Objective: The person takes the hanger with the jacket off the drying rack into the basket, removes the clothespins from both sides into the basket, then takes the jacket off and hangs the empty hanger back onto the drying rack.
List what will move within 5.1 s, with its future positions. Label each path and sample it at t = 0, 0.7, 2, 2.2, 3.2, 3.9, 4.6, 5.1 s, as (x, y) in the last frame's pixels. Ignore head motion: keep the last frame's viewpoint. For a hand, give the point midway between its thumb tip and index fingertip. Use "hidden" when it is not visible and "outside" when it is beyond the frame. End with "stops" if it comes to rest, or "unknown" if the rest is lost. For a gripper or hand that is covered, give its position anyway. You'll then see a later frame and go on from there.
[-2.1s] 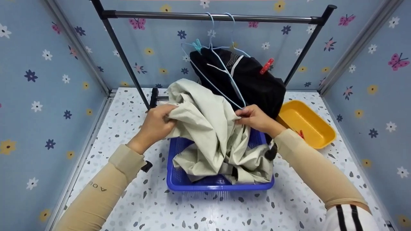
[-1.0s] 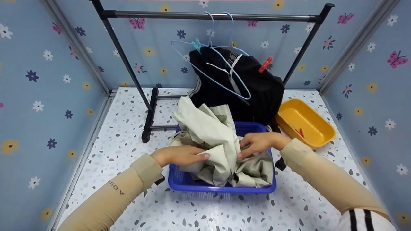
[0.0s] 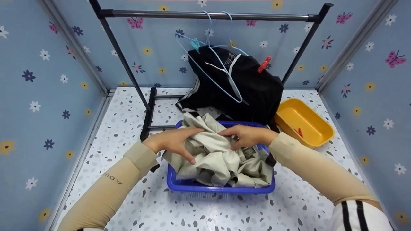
left hand: (196, 142) (197, 153) (175, 130) stops
right hand: (219, 139) (222, 146) (259, 134) (258, 133) (270, 82) (260, 70) (250, 74) (252, 75)

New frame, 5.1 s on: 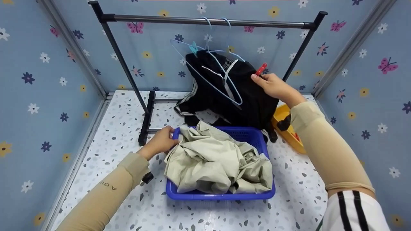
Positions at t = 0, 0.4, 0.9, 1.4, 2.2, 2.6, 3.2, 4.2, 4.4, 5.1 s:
black zip jacket: (232, 91) (231, 91) (232, 90) (236, 87) (245, 84) (249, 81) (257, 84) (259, 100) (260, 103) (254, 112)
light blue wire hanger: (228, 53) (228, 53) (228, 51) (236, 45) (252, 36) (263, 31) (277, 32) (278, 54) (275, 58) (255, 76)
red clothespin: (261, 70) (261, 71) (264, 69) (273, 65) (289, 62) (301, 58) (317, 61) (324, 78) (321, 80) (305, 89)
teal clothespin: (194, 49) (192, 50) (191, 51) (197, 43) (210, 33) (220, 31) (231, 31) (226, 58) (223, 62) (205, 89)
right hand: (250, 79) (247, 84) (251, 80) (258, 77) (272, 75) (282, 72) (296, 74) (304, 92) (303, 95) (292, 106)

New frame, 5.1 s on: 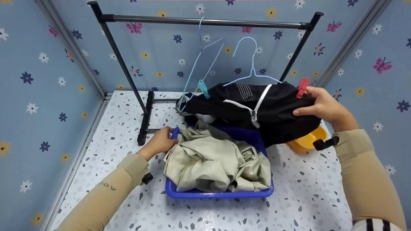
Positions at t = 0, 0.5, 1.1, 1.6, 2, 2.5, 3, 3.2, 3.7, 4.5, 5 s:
blue plastic basket: (220, 167) (220, 167) (220, 176) stops
black zip jacket: (252, 111) (241, 111) (228, 128) (223, 133) stops
light blue wire hanger: (253, 76) (244, 71) (226, 102) (218, 118) (216, 123) (216, 126) (214, 123) stops
red clothespin: (302, 88) (295, 85) (274, 110) (263, 123) (259, 128) (258, 130) (256, 127) (256, 126) (256, 127) (256, 128) (263, 121)
teal clothespin: (204, 89) (186, 86) (176, 120) (175, 135) (174, 138) (172, 141) stops
left hand: (172, 133) (172, 134) (152, 121) (160, 130) (165, 145) stops
right hand: (289, 105) (280, 104) (263, 125) (253, 136) (248, 140) (247, 142) (248, 132) (251, 125) (251, 122) (252, 121) (261, 113)

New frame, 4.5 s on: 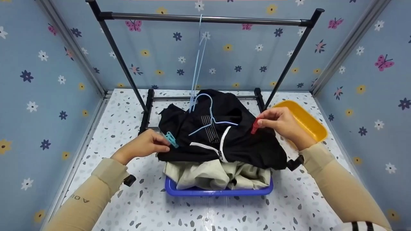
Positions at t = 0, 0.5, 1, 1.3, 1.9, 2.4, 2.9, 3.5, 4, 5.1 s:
red clothespin: (256, 126) (263, 119) (273, 115) (280, 112) (297, 112) (305, 120) (301, 126) (298, 131) (294, 132) (294, 132)
right hand: (252, 119) (260, 111) (270, 108) (277, 104) (293, 103) (298, 112) (294, 124) (292, 129) (293, 119) (269, 103)

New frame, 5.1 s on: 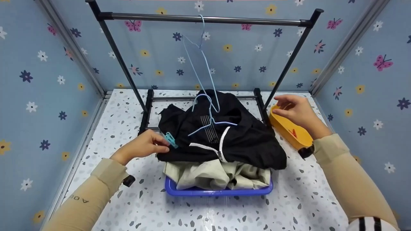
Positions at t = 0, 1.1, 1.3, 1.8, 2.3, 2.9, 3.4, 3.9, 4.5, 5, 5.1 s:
teal clothespin: (171, 140) (171, 140) (171, 140) (171, 140) (171, 140) (170, 136) (170, 136) (171, 137) (171, 133) (184, 129) (188, 128)
right hand: (268, 103) (225, 115) (216, 120) (192, 131) (175, 132) (166, 132) (166, 134) (164, 132) (167, 131) (180, 128) (184, 127)

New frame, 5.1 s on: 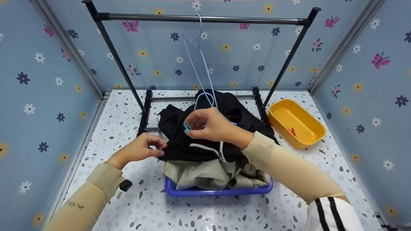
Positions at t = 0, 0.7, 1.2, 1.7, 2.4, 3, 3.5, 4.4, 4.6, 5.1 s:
teal clothespin: (187, 128) (217, 119) (238, 113) (257, 108) (278, 106) (293, 110) (298, 119) (293, 132) stops
right hand: (183, 127) (212, 117) (233, 109) (251, 105) (272, 102) (288, 103) (291, 112) (288, 123) (288, 119) (285, 104)

